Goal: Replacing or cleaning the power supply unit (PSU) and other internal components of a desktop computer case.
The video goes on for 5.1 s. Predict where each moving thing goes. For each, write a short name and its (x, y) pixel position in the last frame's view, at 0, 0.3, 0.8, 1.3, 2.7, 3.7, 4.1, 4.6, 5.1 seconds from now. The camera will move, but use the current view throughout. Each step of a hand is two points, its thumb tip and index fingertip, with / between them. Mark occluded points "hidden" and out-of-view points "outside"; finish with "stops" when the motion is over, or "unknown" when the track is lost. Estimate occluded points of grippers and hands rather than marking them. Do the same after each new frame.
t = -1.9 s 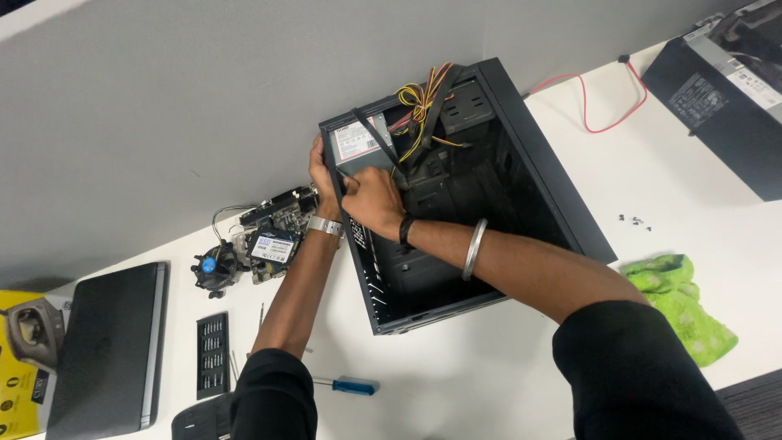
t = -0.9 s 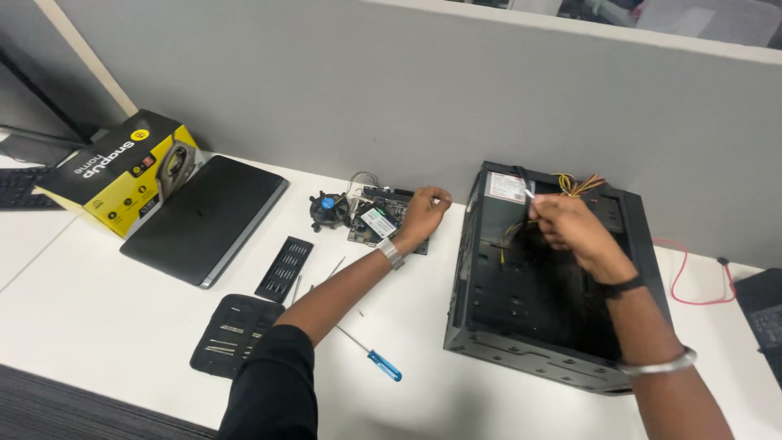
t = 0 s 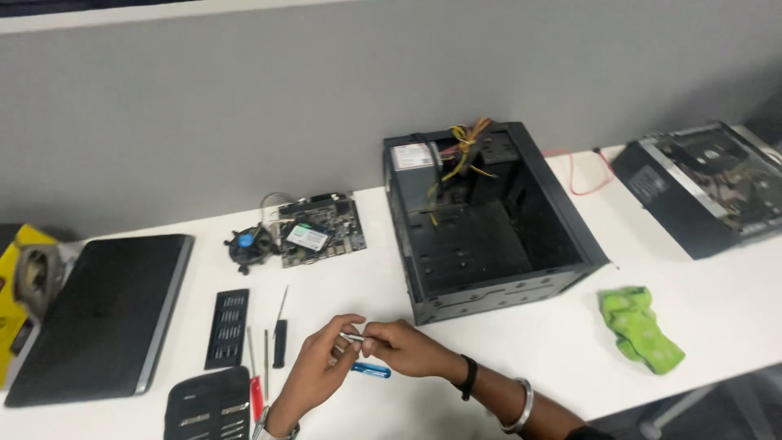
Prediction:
black computer tower case: (489, 222) (489, 222) (489, 222) (489, 222) (489, 222) (533, 209) (532, 212) (557, 208) (563, 205)
silver precision screwdriver: (354, 337) (379, 322) (386, 318) (387, 319) (372, 305) (394, 306) stops
black SSD with white label: (308, 237) (308, 237) (308, 237) (308, 237) (308, 237) (328, 237) (341, 228) (388, 295) (385, 299)
left hand: (358, 343)/(365, 320) (368, 318)/(374, 314) (369, 304)/(374, 308) (370, 308)/(374, 308) (340, 285)/(340, 282) (333, 260)/(324, 213) (357, 246)/(329, 215) (398, 311)/(381, 272) (396, 315)/(377, 280)
right hand: (364, 343)/(367, 352) (377, 327)/(379, 335) (382, 321)/(389, 329) (384, 321)/(388, 328) (397, 351)/(396, 332) (524, 295)/(529, 268) (509, 267)/(532, 272) (599, 263)/(631, 269) (520, 228)/(547, 228)

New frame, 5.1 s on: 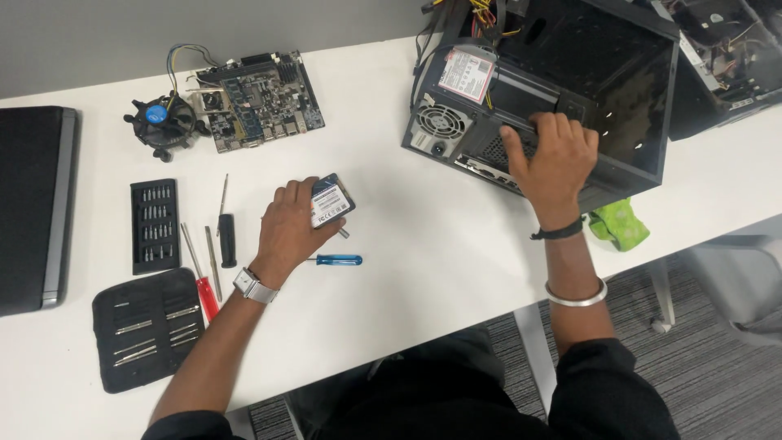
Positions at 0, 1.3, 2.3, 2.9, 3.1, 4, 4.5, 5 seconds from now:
black computer tower case: (544, 98) (605, 178) (578, 145) (536, 85) (536, 83) (536, 76) (535, 79) hidden
black SSD with white label: (328, 202) (313, 186) (319, 186) (318, 188) (322, 190) (316, 176) (336, 177) (318, 180)
left hand: (341, 226)/(317, 184) (329, 206)/(297, 167) (336, 204)/(299, 169) (336, 206)/(301, 171) (337, 208)/(303, 172) (333, 191)/(296, 159) (361, 190)/(329, 153) (471, 174)/(477, 116)
right hand: (502, 128)/(532, 129) (597, 100)/(617, 95) (565, 87)/(584, 87) (521, 34)/(549, 38) (517, 33)/(550, 39) (533, 7)/(540, 10) (531, 4)/(546, 14) unknown

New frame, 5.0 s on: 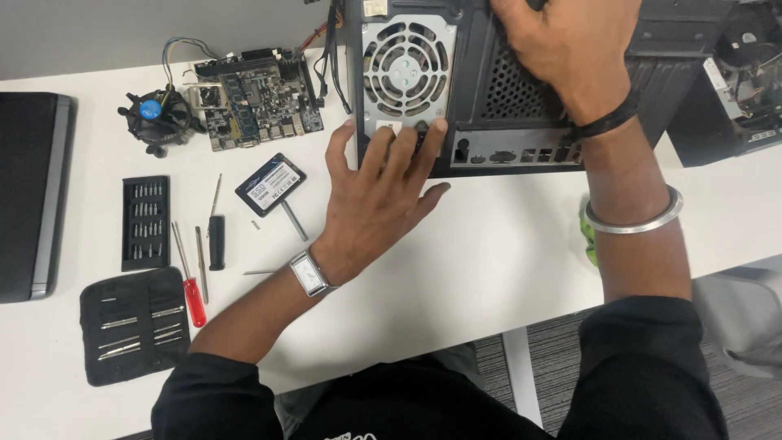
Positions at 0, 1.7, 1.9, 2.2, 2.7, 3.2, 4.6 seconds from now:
black computer tower case: hidden (528, 82) (534, 82) (525, 89) (526, 89) (522, 89) (518, 105)
green cleaning cloth: (589, 232) (589, 232) (589, 232) (589, 232) (586, 221) (404, 74) (462, 227)
left hand: (444, 186)/(439, 119) outside (485, 3)/outside (481, 17)/(461, 4) (481, 34)/(460, 41) (473, 42)/(453, 45) (480, 36)/(468, 37)

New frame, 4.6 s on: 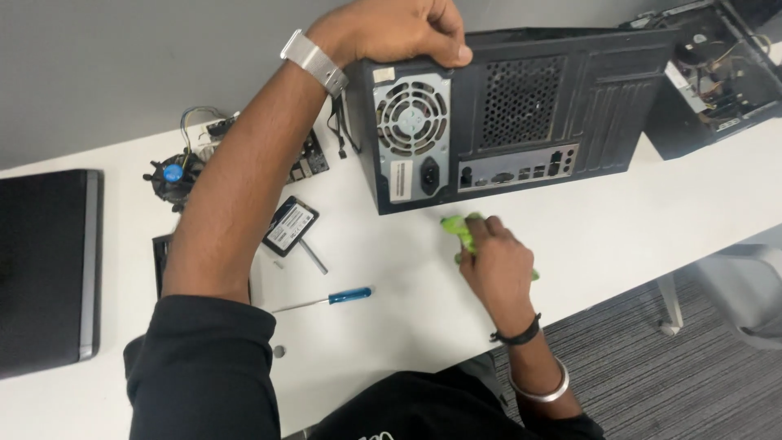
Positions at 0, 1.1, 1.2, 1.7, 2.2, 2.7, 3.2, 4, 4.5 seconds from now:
black computer tower case: (503, 116) (470, 118) (488, 124) (508, 130) (529, 125) (521, 128) (514, 123) (500, 122) (512, 134)
blue-handled screwdriver: (334, 298) (361, 285) (415, 277) (531, 215) (560, 190) (565, 191) (556, 247) (499, 210) (487, 229)
left hand: (464, 63)/(454, 65) (441, 90)/(434, 85) (452, 95)/(445, 89) (492, 87)/(467, 88) (441, 41)/(417, 67) (406, 61)/(398, 63) (397, 53)/(400, 58) (396, 48)/(392, 74) (378, 15)/(376, 60)
right hand: (465, 249)/(471, 219) (369, 294)/(369, 278) (424, 282)/(424, 269) (534, 214)/(527, 210) (554, 188)/(543, 191) (560, 190)/(550, 193) (553, 248)/(551, 237) (500, 213)/(500, 208) (487, 232)/(489, 228)

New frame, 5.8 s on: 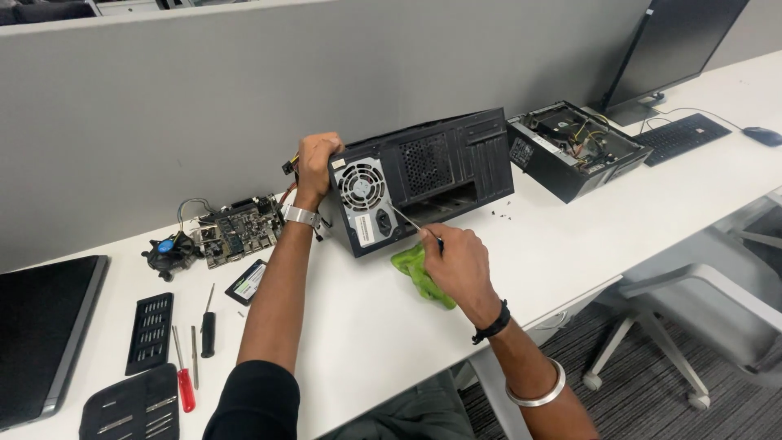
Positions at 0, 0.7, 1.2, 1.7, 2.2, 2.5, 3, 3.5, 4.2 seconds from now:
blue-handled screwdriver: (422, 230) (415, 212) (416, 207) (412, 211) (410, 211) (408, 212) (404, 206) (397, 206) (390, 206)
right hand: (424, 233)/(424, 233) (420, 214)/(438, 236) (424, 213)/(439, 229) (419, 220)/(428, 227) (424, 211)/(409, 213) (420, 211)/(408, 210) (423, 231)/(421, 224) (420, 221)/(400, 200) (412, 227)/(416, 225)

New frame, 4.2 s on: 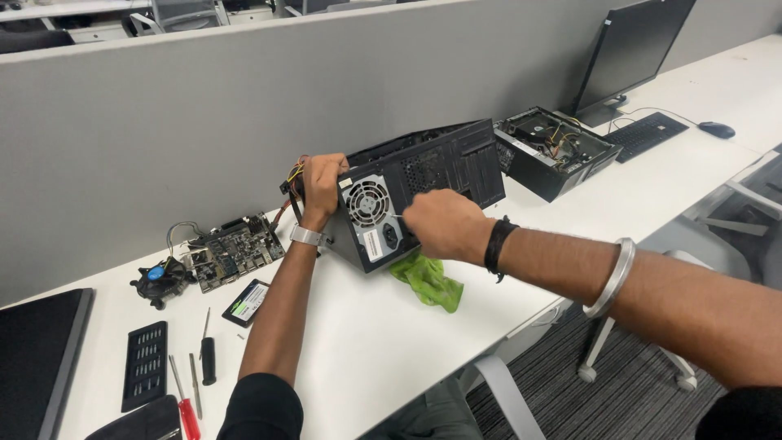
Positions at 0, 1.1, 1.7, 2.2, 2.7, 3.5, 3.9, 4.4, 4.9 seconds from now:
blue-handled screwdriver: (402, 216) (405, 217) (411, 220) (417, 219) (407, 214) (425, 220) (408, 214) (420, 214) (407, 212)
right hand: (425, 234)/(428, 233) (424, 225)/(435, 217) (433, 233)/(424, 225) (428, 234)/(415, 226) (427, 237)/(424, 228) (438, 226)/(423, 214) (437, 224)/(438, 216) (437, 218)/(421, 211) (434, 209)/(406, 188)

